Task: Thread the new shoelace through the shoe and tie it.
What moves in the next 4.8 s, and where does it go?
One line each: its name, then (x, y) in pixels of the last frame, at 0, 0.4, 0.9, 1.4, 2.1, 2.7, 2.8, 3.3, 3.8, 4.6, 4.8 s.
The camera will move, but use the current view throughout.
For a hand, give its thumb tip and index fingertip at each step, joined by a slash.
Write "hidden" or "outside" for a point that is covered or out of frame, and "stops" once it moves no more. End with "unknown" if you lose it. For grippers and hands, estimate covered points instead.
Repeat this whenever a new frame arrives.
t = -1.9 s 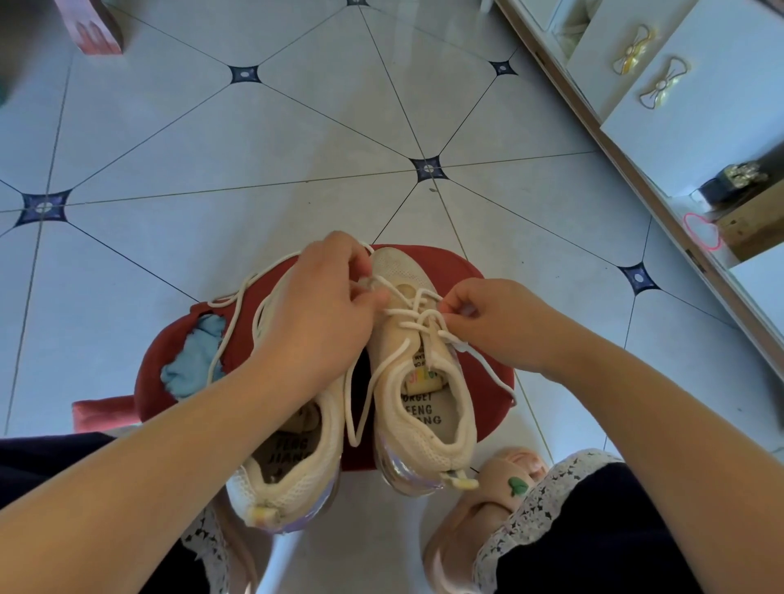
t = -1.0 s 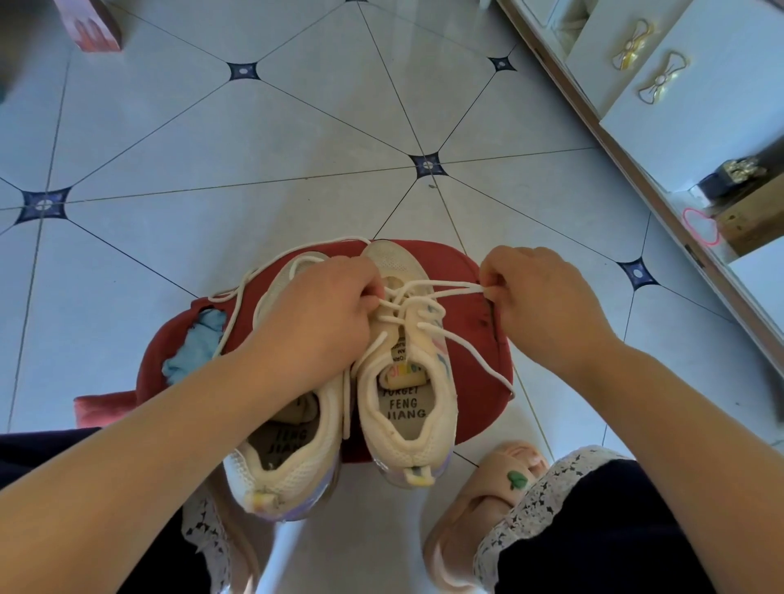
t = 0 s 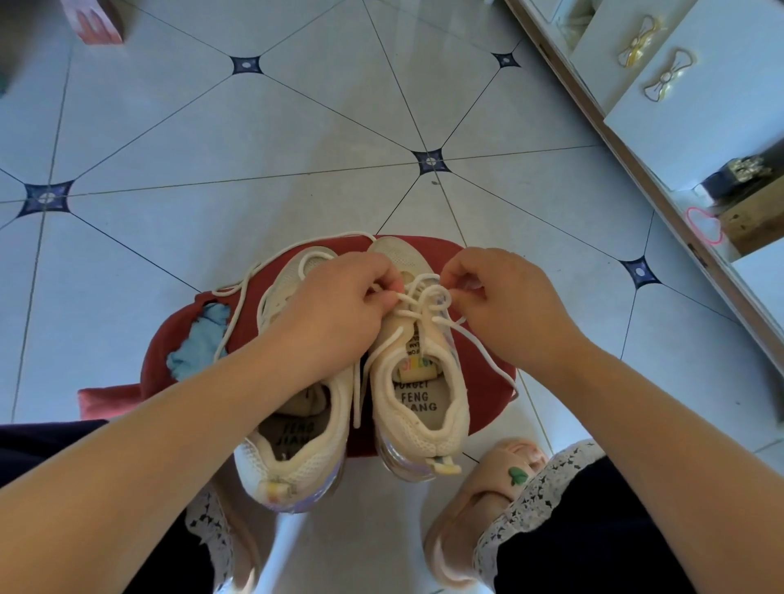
white shoelace (threaded): (423, 304) (415, 307) (408, 297) (419, 302) (422, 302) (435, 301) (434, 301) (419, 304) (423, 291) (421, 288) (423, 283)
left hand: (396, 286)/(406, 296) (399, 285)/(408, 290) (395, 297)/(396, 284) (420, 326)/(409, 285) (402, 316)/(406, 294) (415, 312)/(416, 302) (413, 306)/(413, 304) (391, 297)/(397, 299) (401, 291)/(405, 284) (385, 308)/(396, 304) (382, 295)/(390, 301)
right hand: (443, 283)/(438, 287) (398, 317)/(407, 303) (404, 311)/(418, 303) (436, 268)/(434, 277) (434, 308)/(433, 310) (454, 265)/(450, 281) (455, 242)/(464, 265) (408, 337)/(434, 327) (427, 319)/(450, 317) (429, 288)/(419, 271) (450, 254)/(449, 254)

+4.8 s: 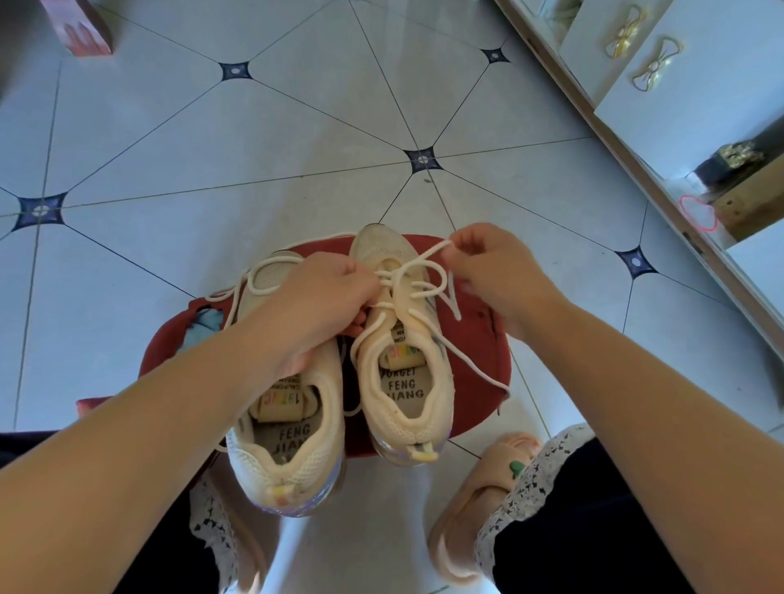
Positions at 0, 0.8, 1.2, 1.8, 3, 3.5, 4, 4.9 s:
white shoelace (threaded): (412, 279) (420, 275) (419, 272) (397, 280) (394, 283) (396, 281) (394, 288) (375, 288)
left hand: (370, 293)/(379, 298) (385, 304)/(394, 285) (384, 306)/(392, 284) (385, 295)/(381, 280) (393, 289)/(381, 302) (405, 278)/(367, 311) (407, 264)/(345, 309) (353, 230)/(343, 264)
right hand: (439, 250)/(437, 250) (485, 173)/(445, 192) (484, 192)/(462, 190) (379, 298)/(408, 298) (389, 299)/(409, 306) (392, 298)/(409, 309) (384, 298)/(404, 310) (402, 287)/(422, 302)

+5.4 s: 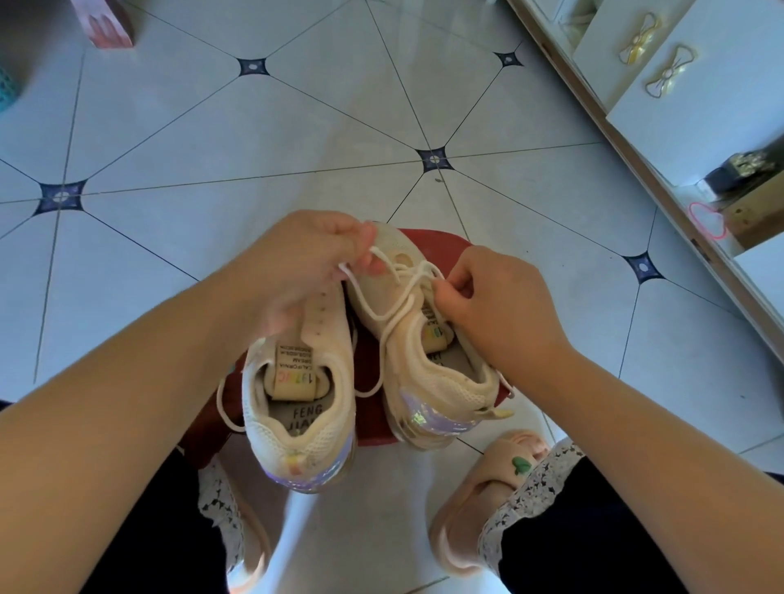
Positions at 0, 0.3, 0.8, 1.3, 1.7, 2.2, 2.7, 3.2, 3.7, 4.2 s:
white shoelace (threaded): (402, 282) (400, 285) (404, 284) (414, 281) (418, 276) (419, 278) (423, 277) (422, 275) (421, 274) (410, 279)
left hand: (378, 230)/(380, 262) (379, 225)/(370, 285) (398, 265)/(374, 294) (373, 268)/(378, 295) (391, 256)/(384, 256) (368, 261)/(372, 269) (421, 312)/(379, 310) (394, 291)/(389, 292) (404, 284)/(393, 287) (369, 281)/(365, 292)
right hand: (428, 274)/(450, 290) (423, 277)/(443, 291) (423, 259)/(414, 246) (458, 258)/(451, 270) (463, 242)/(453, 251) (478, 236)/(474, 253) (436, 282)/(444, 295) (448, 278)/(453, 295) (446, 275)/(447, 271) (478, 261)/(483, 272)

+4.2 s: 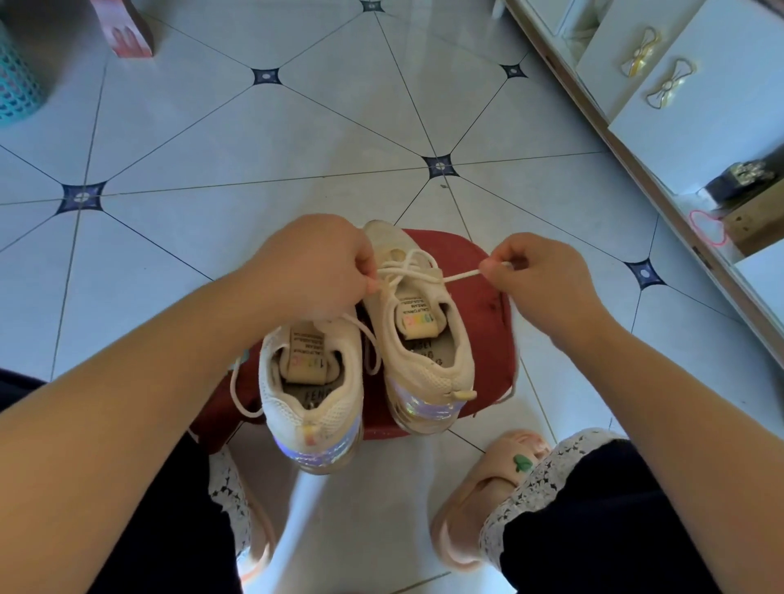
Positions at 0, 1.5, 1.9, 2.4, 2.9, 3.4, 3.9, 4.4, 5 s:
cream sneaker with laces: (419, 326) (425, 328) (439, 324) (427, 328) stops
left hand: (378, 273)/(375, 283) (405, 283)/(396, 292) (385, 322)/(362, 321) (415, 290)/(397, 304) (369, 300)/(358, 296) (373, 295)/(371, 299) (370, 292)/(373, 298) (416, 318)/(412, 286) (393, 309)/(422, 293)
right hand: (480, 257)/(486, 267) (416, 288)/(400, 261) (451, 270)/(444, 256) (436, 279)/(426, 270) (478, 264)/(457, 270) (467, 270)/(461, 282) (454, 267)/(449, 272) (431, 319)/(423, 273) (452, 302)/(455, 267)

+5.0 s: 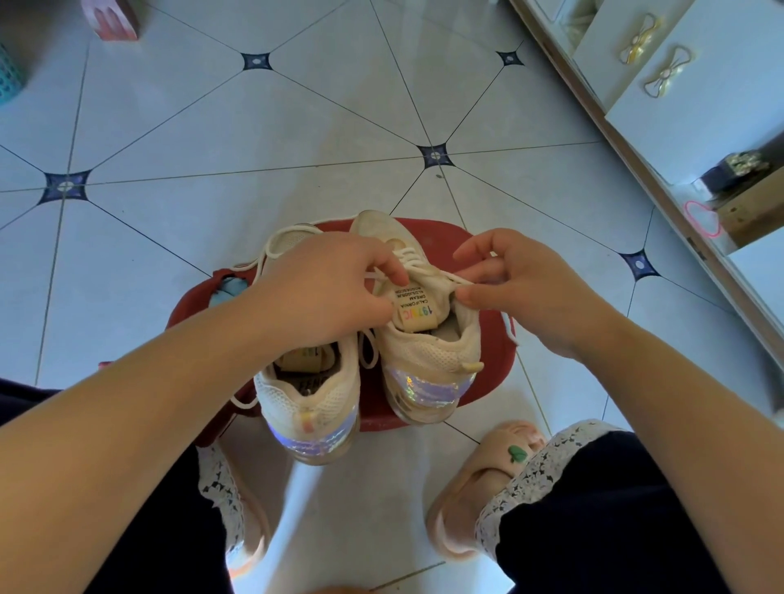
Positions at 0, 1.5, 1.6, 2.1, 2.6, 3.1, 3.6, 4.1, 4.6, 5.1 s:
cream sneaker with laces: (419, 318) (419, 340) (418, 337) (415, 332) (415, 332) (415, 332) (422, 335) stops
white shoelace (threaded): (416, 267) (429, 253) (423, 251) (459, 184) (434, 180) (434, 215) (440, 308) (433, 322) (448, 300) (435, 306)
left hand: (388, 301)/(418, 285) (416, 182)/(430, 172) (413, 187)/(432, 171) (413, 206)/(432, 186) (449, 182)/(451, 152) (441, 214)/(436, 207) (434, 302)/(451, 286) (414, 311)/(439, 311) (442, 320)/(456, 332) (420, 281)/(431, 291)
right hand: (448, 293)/(452, 258) (388, 293)/(407, 299) (394, 296)/(397, 316) (520, 129)/(490, 127) (446, 108)/(425, 80) (454, 169)/(438, 142) (456, 290)/(438, 275) (436, 320)/(430, 311) (483, 287)/(458, 288) (439, 279)/(430, 272)

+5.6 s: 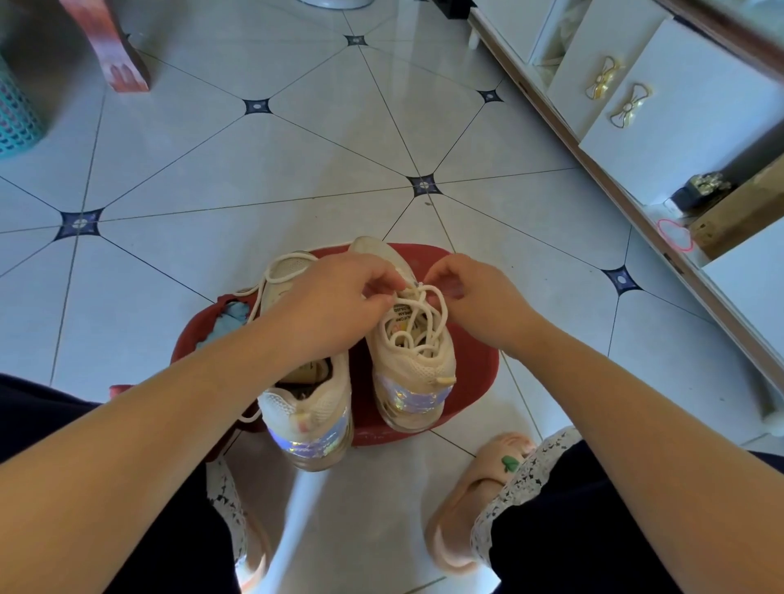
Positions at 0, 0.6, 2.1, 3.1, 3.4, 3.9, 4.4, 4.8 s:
cream sneaker with laces: (408, 337) (405, 337) (414, 330) (426, 301) (414, 298) stops
white shoelace (threaded): (415, 314) (401, 311) (416, 294) (398, 265) (393, 255) stops
white shoelace (unthreaded): (265, 279) (265, 279) (265, 279) (252, 282) (250, 289) (248, 273) (248, 259) (284, 264)
left hand: (394, 288)/(413, 284) (392, 297)/(397, 286) (404, 303)/(422, 276) (260, 260)/(270, 241) (256, 319)/(254, 288) (215, 269)/(226, 251) (167, 195)/(181, 152) (279, 240)/(277, 225)
right hand: (425, 291)/(419, 278) (400, 299)/(405, 289) (435, 286)/(416, 264) (380, 246)/(352, 236) (312, 260)/(285, 257) (311, 215)/(308, 222) (263, 90)/(253, 102) (254, 138)/(243, 152)

